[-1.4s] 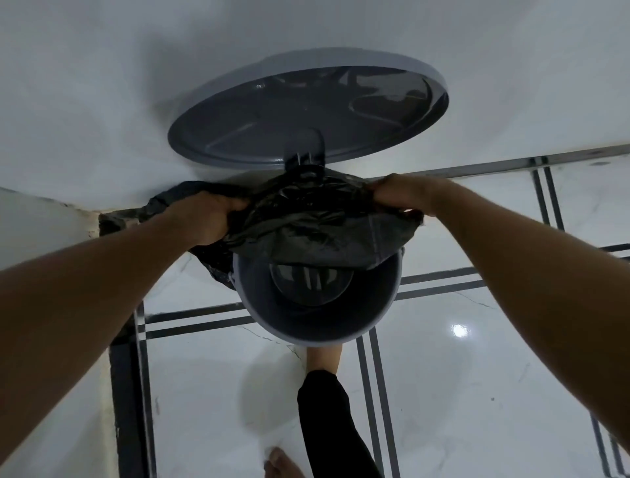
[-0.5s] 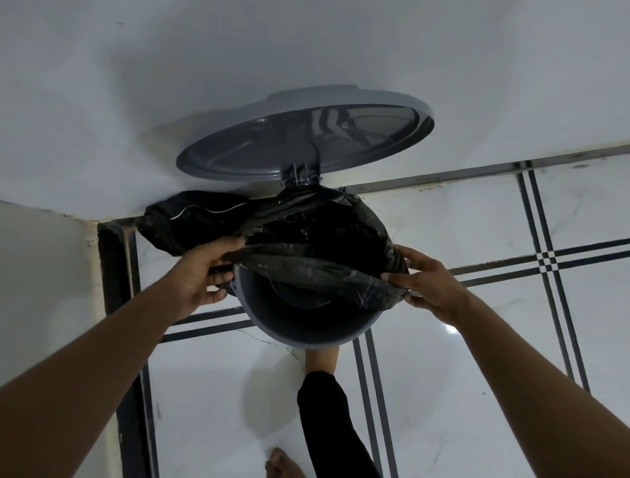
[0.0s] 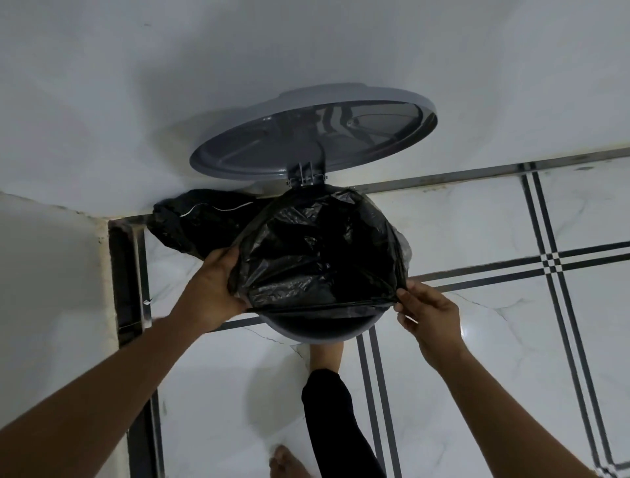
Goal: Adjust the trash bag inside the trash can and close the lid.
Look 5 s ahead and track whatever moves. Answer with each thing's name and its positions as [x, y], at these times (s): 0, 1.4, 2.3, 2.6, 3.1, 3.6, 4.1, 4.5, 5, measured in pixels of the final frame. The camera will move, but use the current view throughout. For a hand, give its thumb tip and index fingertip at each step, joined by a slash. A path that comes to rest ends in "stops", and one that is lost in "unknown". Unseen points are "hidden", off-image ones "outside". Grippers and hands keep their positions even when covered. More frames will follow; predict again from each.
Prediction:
black trash bag liner: [320, 252] [309, 264] [313, 262] [310, 264] [325, 260] [320, 255] stops
left hand: [257, 304]/[246, 238] [249, 323]/[248, 314] [255, 203]/[255, 223] [250, 205]/[259, 225] [246, 216]/[258, 227] [248, 215]/[259, 229] [246, 218]/[257, 230] stops
right hand: [399, 295]/[401, 288] [378, 311]/[370, 307] [378, 225]/[370, 220] [314, 256]/[304, 252] [291, 271]/[296, 263] [301, 276]/[308, 284] [300, 279]/[304, 272] [301, 270]/[306, 265] [300, 276]/[303, 279]

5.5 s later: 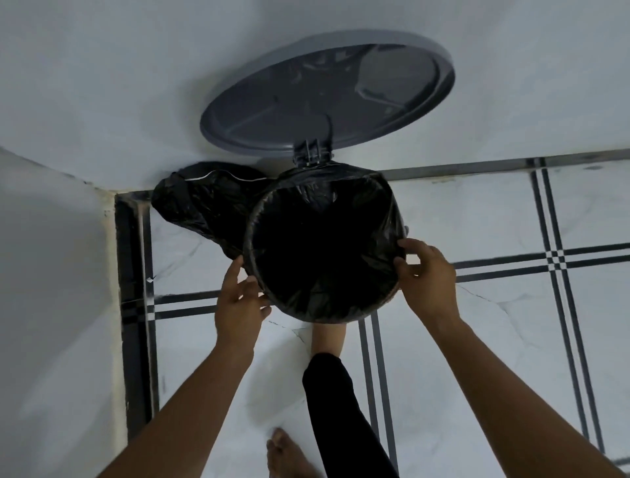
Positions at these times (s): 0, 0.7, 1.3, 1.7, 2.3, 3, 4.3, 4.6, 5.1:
left hand: [256, 283]/[248, 256] [274, 307]/[269, 273] [266, 293]/[266, 284] [266, 298]/[273, 279] [267, 286]/[274, 281] [259, 272]/[261, 274] [246, 255]/[249, 265] [278, 214]/[289, 195] [262, 185]/[266, 181]
right hand: [400, 259]/[399, 243] [403, 259]/[396, 254] [396, 276]/[395, 269] [404, 269]/[391, 267] [396, 283]/[393, 269] [408, 249]/[399, 245] [419, 222]/[413, 246] [366, 207]/[364, 184] [349, 163]/[357, 181]

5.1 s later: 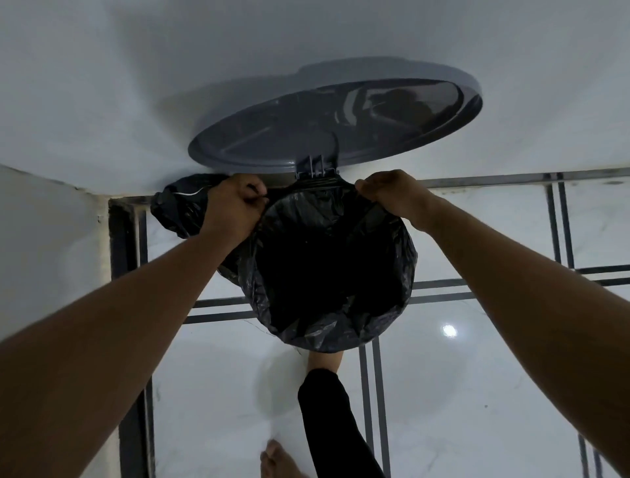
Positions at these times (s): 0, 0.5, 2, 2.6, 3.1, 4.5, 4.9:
left hand: [260, 202]/[264, 198] [262, 213]/[271, 221] [250, 302]/[244, 297] [291, 349]/[262, 295] [290, 338]/[273, 317] [251, 286]/[260, 290] [253, 300]/[246, 291]
right hand: [354, 183]/[362, 200] [356, 181]/[367, 201] [409, 263]/[402, 268] [407, 284]/[396, 274] [394, 331]/[394, 302] [418, 271]/[405, 280] [413, 276]/[409, 271]

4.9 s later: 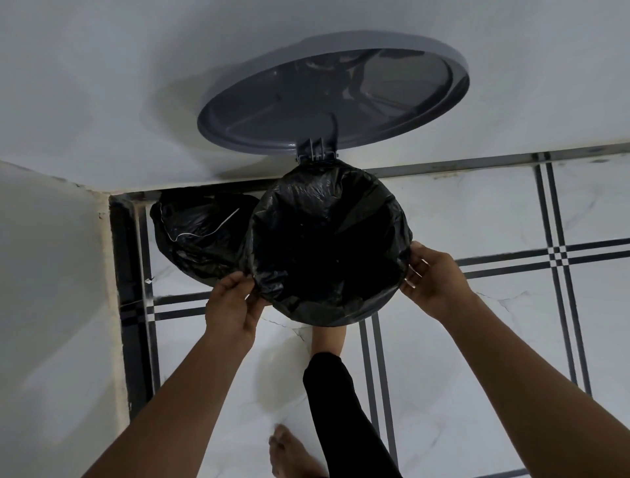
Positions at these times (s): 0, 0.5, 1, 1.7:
black trash bag liner: [328, 243] [328, 245] [344, 270] hidden
gray trash can lid: [333, 94] [333, 94] [345, 99] [327, 244]
left hand: [255, 283]/[248, 274] [246, 258]/[265, 265] [355, 80]/[358, 13] [312, 341]/[308, 291]
right hand: [407, 252]/[404, 247] [415, 233]/[403, 258] [407, 68]/[388, 39] [366, 329]/[370, 291]

